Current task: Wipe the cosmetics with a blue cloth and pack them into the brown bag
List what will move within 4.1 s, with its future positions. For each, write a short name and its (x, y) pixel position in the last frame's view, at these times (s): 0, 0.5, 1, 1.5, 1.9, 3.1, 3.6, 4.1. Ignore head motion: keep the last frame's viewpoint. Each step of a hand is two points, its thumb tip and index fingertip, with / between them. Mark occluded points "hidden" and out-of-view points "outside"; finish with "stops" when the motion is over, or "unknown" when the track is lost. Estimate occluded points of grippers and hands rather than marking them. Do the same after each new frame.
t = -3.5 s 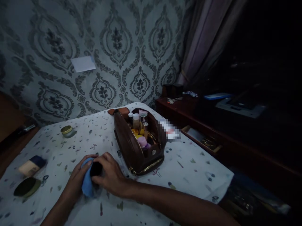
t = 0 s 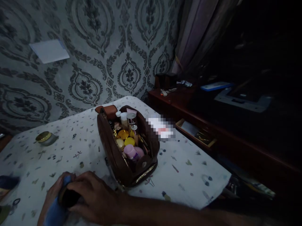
blue cloth: hidden (57, 200) (63, 193) (60, 205) (72, 170) hidden hidden hidden
brown jar with black lid: (69, 196) (68, 194) (79, 183) (75, 193) (91, 191) (133, 149) (133, 151) (130, 152)
right hand: (64, 215)/(64, 190) (65, 205)/(64, 184) (70, 197)/(75, 174) (67, 212)/(68, 178) (89, 207)/(83, 160) (144, 150)/(130, 155) (142, 148)/(135, 156) (139, 153)/(135, 154)

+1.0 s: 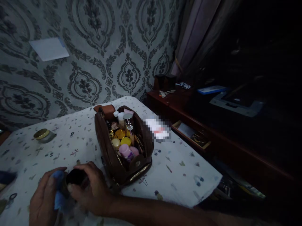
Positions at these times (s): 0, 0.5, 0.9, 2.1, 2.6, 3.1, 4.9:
blue cloth: (59, 188) (55, 199) (67, 167) hidden hidden hidden outside
brown jar with black lid: (75, 180) (70, 189) (84, 186) (128, 148) (128, 150) (125, 151) hidden
container with pink lid: (125, 150) (125, 150) (125, 150) hidden hidden hidden (133, 154)
left hand: (56, 176)/(64, 172) (62, 177)/(67, 178) (76, 161)/(81, 154) unknown
right hand: (65, 193)/(71, 170) (62, 206)/(64, 174) (81, 201)/(77, 157) (138, 150)/(124, 154) (137, 147)/(129, 155) (133, 152)/(129, 154) (85, 205)/(64, 221)

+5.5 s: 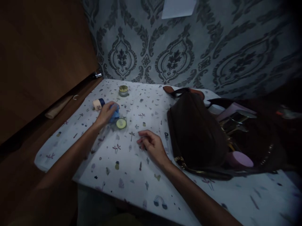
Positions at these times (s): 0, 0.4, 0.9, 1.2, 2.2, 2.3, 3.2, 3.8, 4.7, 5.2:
blue cloth: (115, 114) (137, 124) (143, 129) (143, 129) hidden hidden (146, 134) (144, 133) (139, 132) (139, 131)
green jar with dark lid: (121, 124) (135, 134) (144, 137) (142, 139) (153, 140) (151, 141) (155, 140) (153, 146) (147, 143) (149, 134)
left hand: (119, 106)/(120, 109) (140, 117)/(141, 121) (148, 129)/(149, 130) (144, 126)/(139, 131) (147, 136)/(154, 131) (148, 136)/(153, 130) (149, 137)/(151, 130) (143, 135)/(147, 130) (146, 124)/(144, 124) (142, 121)/(144, 120)
right hand: (142, 138)/(139, 135) (136, 140)/(140, 127) (137, 141)/(141, 134) (137, 144)/(141, 132) (140, 143)/(145, 136) (140, 145)/(145, 137) (143, 143)/(148, 133) (148, 136)/(150, 145) (138, 149)/(139, 134) (144, 140)/(149, 130)

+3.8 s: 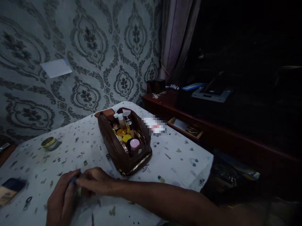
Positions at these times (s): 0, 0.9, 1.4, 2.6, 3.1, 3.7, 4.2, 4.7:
blue cloth: (74, 180) (65, 185) (64, 184) (67, 193) (74, 197) (71, 194) stops
green jar with dark lid: (81, 188) (77, 190) (76, 178) (74, 183) (78, 181) stops
left hand: (72, 184)/(78, 173) (65, 172)/(72, 170) (58, 173)/(69, 166) (77, 186)/(79, 170) (69, 178)/(78, 173) (72, 176)/(77, 173) (71, 176)/(76, 172) (69, 175)/(75, 173)
right hand: (74, 182)/(82, 188) (74, 206)/(67, 187) (69, 191)/(78, 172) (70, 177)/(78, 184) (66, 195)/(81, 179) (71, 197)/(78, 173) (72, 199)/(77, 167) (75, 195)/(75, 171)

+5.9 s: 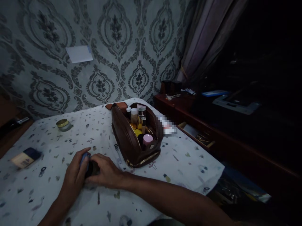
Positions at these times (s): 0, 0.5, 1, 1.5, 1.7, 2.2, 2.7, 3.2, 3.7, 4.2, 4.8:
blue cloth: (85, 159) (78, 160) (78, 159) (70, 152) (74, 149) (81, 154) (105, 142) (127, 131) stops
green jar with dark lid: (92, 168) (90, 157) (89, 158) (85, 162) (84, 161) (91, 163) (136, 114) (136, 113) (136, 123) (135, 128) (133, 128)
left hand: (87, 157)/(89, 150) (77, 151)/(80, 147) (80, 156)/(83, 150) (77, 146)/(76, 145) (73, 138)/(78, 139) (88, 136)/(91, 140) unknown
right hand: (83, 184)/(86, 166) (84, 166)/(90, 150) (82, 168)/(88, 157) (75, 177)/(81, 155) (74, 179)/(80, 151) (93, 167)/(89, 150) (135, 123)/(134, 103) (138, 117)/(134, 109) (141, 126)/(135, 120) (139, 123)/(134, 124) (135, 120)/(132, 121)

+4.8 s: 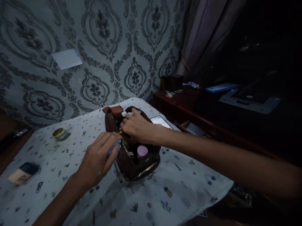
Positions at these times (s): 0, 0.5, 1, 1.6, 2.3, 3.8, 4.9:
blue cloth: (116, 147) (115, 147) (114, 147) (114, 147) (115, 146) (96, 158) hidden
left hand: (117, 145)/(123, 140) (117, 145)/(123, 141) (115, 145)/(122, 140) (116, 145)/(122, 140) (116, 146)/(123, 139) (97, 157)/(101, 149) unknown
right hand: (128, 129)/(126, 129) (127, 130)/(125, 130) (129, 129)/(125, 130) (131, 141)/(126, 132) (128, 136)/(127, 136) (131, 148)/(125, 152) (83, 200)/(79, 201)

